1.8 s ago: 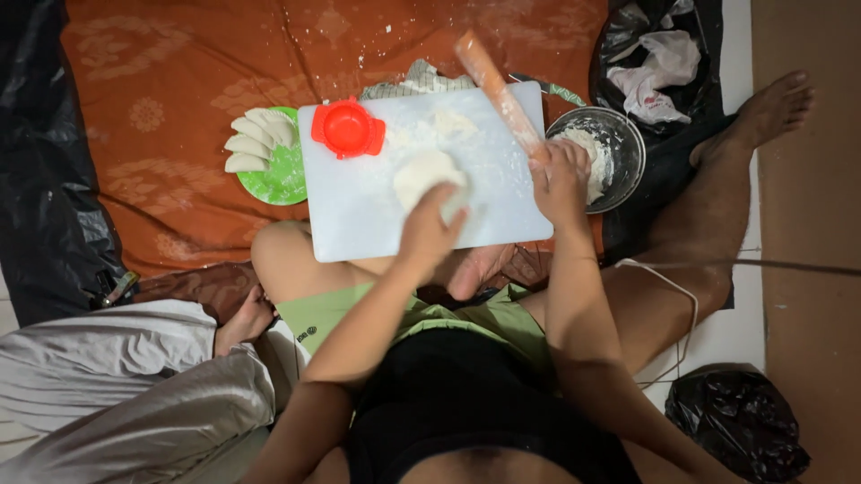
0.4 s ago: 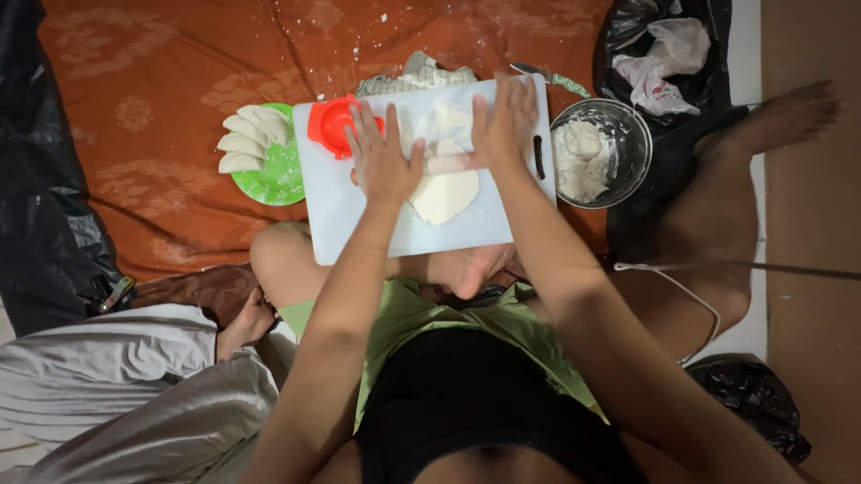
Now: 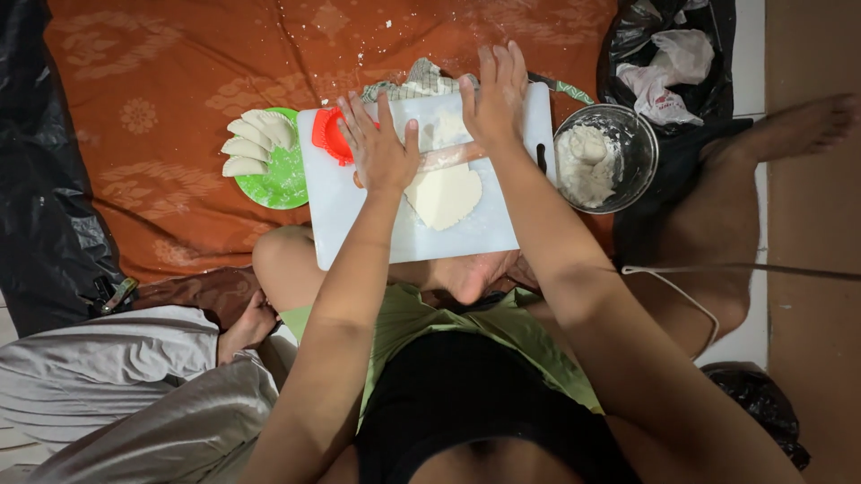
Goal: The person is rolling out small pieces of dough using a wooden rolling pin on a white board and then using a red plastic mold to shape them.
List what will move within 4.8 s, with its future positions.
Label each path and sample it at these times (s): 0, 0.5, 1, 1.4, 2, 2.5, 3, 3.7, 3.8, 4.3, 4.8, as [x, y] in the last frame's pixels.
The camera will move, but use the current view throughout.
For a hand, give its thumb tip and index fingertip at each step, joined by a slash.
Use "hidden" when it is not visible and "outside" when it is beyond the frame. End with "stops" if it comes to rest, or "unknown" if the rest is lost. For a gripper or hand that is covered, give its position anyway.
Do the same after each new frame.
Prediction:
wooden rolling pin: [436, 160] [441, 190] [443, 191] [442, 195] [432, 217] [443, 143] [460, 123] [447, 149] [436, 177] [428, 186] [439, 204]
piece of white dumpling dough: [443, 194] [443, 194] [443, 194] [443, 194] [443, 194] [427, 201] [438, 199] [429, 204] stops
left hand: [412, 123]/[380, 95] [431, 187]/[404, 154] [432, 186]/[406, 156] [425, 194]/[401, 164] [398, 229]/[386, 200] [420, 212]/[386, 181] [413, 193]/[403, 188] [431, 243]/[423, 224] [387, 228]/[378, 212] [412, 155]/[385, 118] [418, 195]/[390, 161]
right hand: [464, 78]/[481, 49] [476, 149]/[496, 121] [474, 150]/[492, 123] [478, 152]/[492, 129] [468, 216]/[473, 195] [481, 178]/[495, 164] [486, 175]/[500, 164] [489, 191]/[507, 176] [485, 205]/[497, 187] [454, 147]/[465, 112] [466, 200]/[468, 173]

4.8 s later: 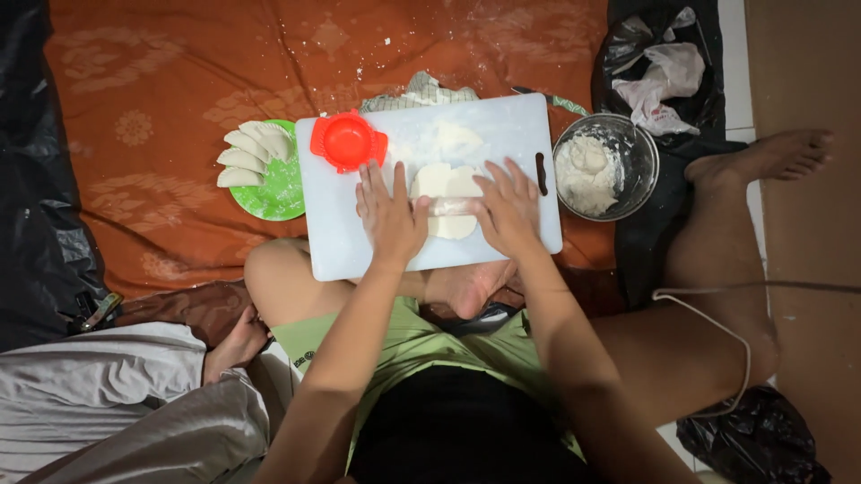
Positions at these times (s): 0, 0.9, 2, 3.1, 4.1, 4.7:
wooden rolling pin: [448, 206] [445, 133] [450, 140] stops
red plastic dumpling mold: [348, 141] [348, 141] [345, 145] [419, 197] hidden hidden
piece of white dumpling dough: [448, 199] [450, 196] [455, 195] [498, 179] [422, 186] [424, 189]
left hand: [427, 198]/[401, 167] [441, 188]/[422, 162] [356, 153]/[346, 142] [403, 202]/[385, 188] [419, 202]/[403, 191] [405, 194]/[400, 180]
right hand: [474, 202]/[475, 177] [484, 169]/[491, 140] [499, 164]/[459, 155] [563, 158]/[514, 143] [476, 151]/[463, 148] [452, 190]/[465, 178]

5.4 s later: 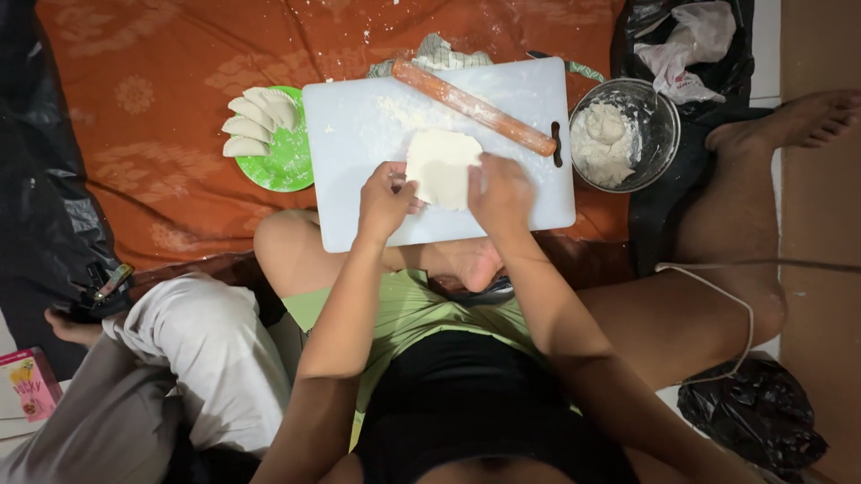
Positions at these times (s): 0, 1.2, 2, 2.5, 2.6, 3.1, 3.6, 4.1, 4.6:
red plastic dumpling mold: hidden hidden hidden hidden hidden [461, 179] [454, 179] [452, 176] [449, 167]
piece of white dumpling dough: [443, 168] [442, 177] [450, 192] [449, 192] [450, 186] [461, 195] [453, 195] [457, 188] [450, 172]
left hand: [413, 185]/[408, 172] [430, 163]/[418, 140] [439, 177]/[434, 160] [439, 180]/[432, 165] [444, 176]/[432, 158] [454, 191]/[444, 166] [447, 175]/[442, 164] [444, 174]/[431, 164] [449, 176]/[423, 154]
right hand: [471, 168]/[480, 157] [457, 162]/[470, 135] [457, 180]/[470, 141] [453, 182]/[479, 132] [458, 180]/[469, 148] [459, 175]/[469, 162] [463, 187]/[466, 148] [463, 169]/[478, 142] [458, 178]/[494, 129]

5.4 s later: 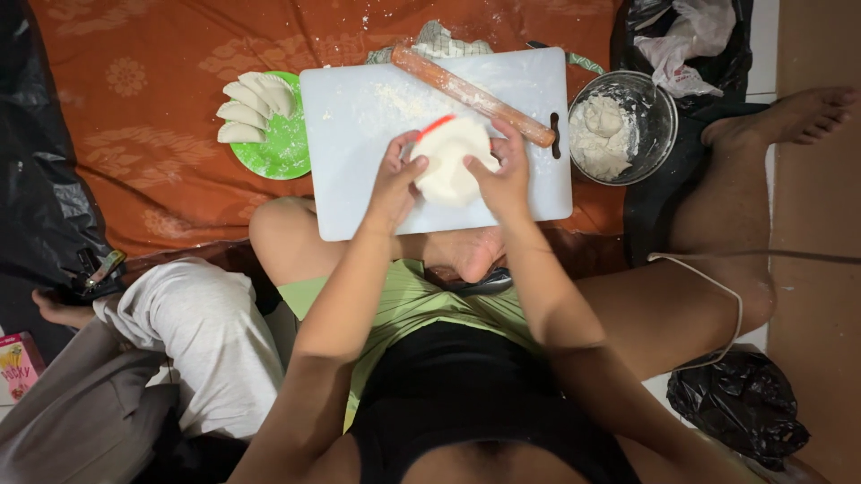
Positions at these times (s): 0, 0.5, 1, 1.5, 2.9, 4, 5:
red plastic dumpling mold: [448, 151] [450, 162] hidden hidden hidden [437, 171] [477, 189]
piece of white dumpling dough: [453, 161] [443, 168] [446, 182] [447, 187] [443, 181] [437, 171] [484, 180]
left hand: [427, 156]/[414, 134] [432, 167]/[403, 143] [439, 175]/[429, 163] [448, 171]/[433, 162] [436, 167]/[426, 161] [393, 193]/[405, 178] [490, 196]/[477, 174]
right hand: [465, 160]/[497, 120] [464, 163]/[495, 121] [455, 170]/[482, 129] [455, 171]/[474, 132] [450, 177]/[479, 119] [468, 168]/[484, 115] [557, 141]/[505, 166]

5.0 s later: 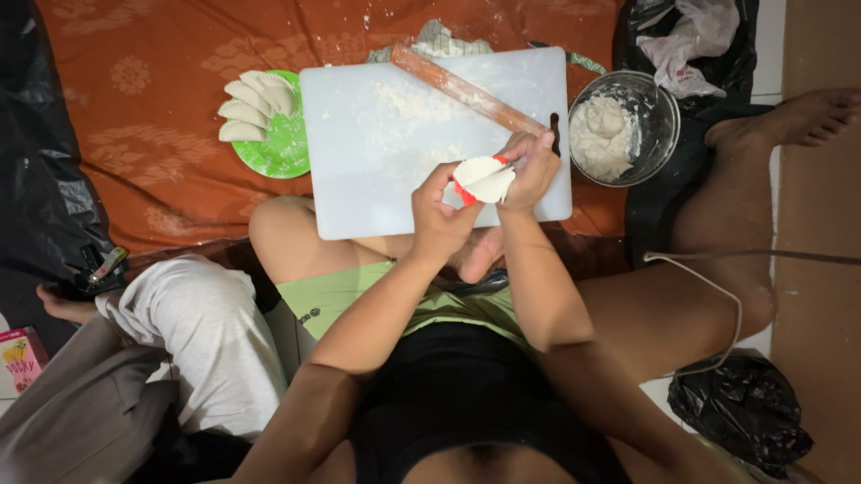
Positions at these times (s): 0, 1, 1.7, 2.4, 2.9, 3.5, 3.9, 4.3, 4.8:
red plastic dumpling mold: [476, 187] [453, 181] [395, 136] [441, 144] [443, 147] [434, 154] [423, 152] [421, 148] [361, 130]
piece of white dumpling dough: [483, 177] [456, 168] [445, 156] [435, 145] [423, 145] [276, 134] [290, 89] [286, 80] [286, 80]
left hand: [489, 194]/[476, 171] [448, 191]/[451, 172] [375, 138]/[376, 113] [422, 145]/[403, 115] [442, 154]/[413, 129] [282, 120]/[267, 116] [301, 94]/[280, 86] [273, 74]/[266, 64] [349, 116]/[344, 105]
right hand: [556, 138]/[504, 164] [467, 179]/[472, 145] [488, 154]/[497, 134] [474, 149]/[475, 152] [452, 156]/[455, 157] [460, 153]/[464, 153] [450, 151]/[453, 150] [452, 149]/[455, 145] [452, 154]/[458, 134]

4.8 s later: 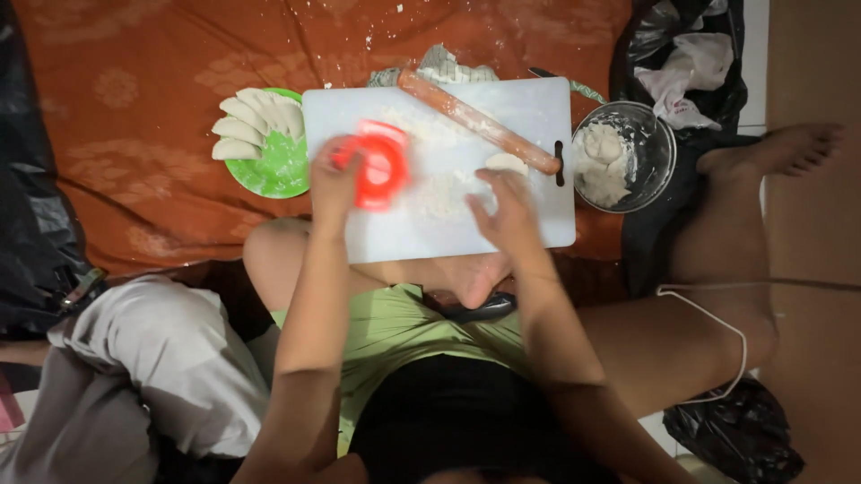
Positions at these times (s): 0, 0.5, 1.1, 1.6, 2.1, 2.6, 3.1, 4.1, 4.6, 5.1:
red plastic dumpling mold: [373, 167] [343, 131] [355, 134] stops
scrap of trimmed dough: [506, 167] [502, 182] [488, 194] [496, 188] stops
left hand: [360, 153]/[355, 141] [357, 142]/[345, 129] [501, 210]/[503, 182] [498, 196]/[507, 189] [501, 195]/[503, 176] [499, 199]/[503, 176] [505, 192]/[505, 177] stops
right hand: [468, 195]/[475, 176] [503, 214]/[493, 181] [636, 154]/[649, 146] [605, 165]/[627, 160] [617, 153]/[637, 147] [634, 134]/[653, 125] [613, 146]/[631, 138] [640, 135]/[641, 124] [617, 140]/[635, 128] [616, 144]/[638, 137]

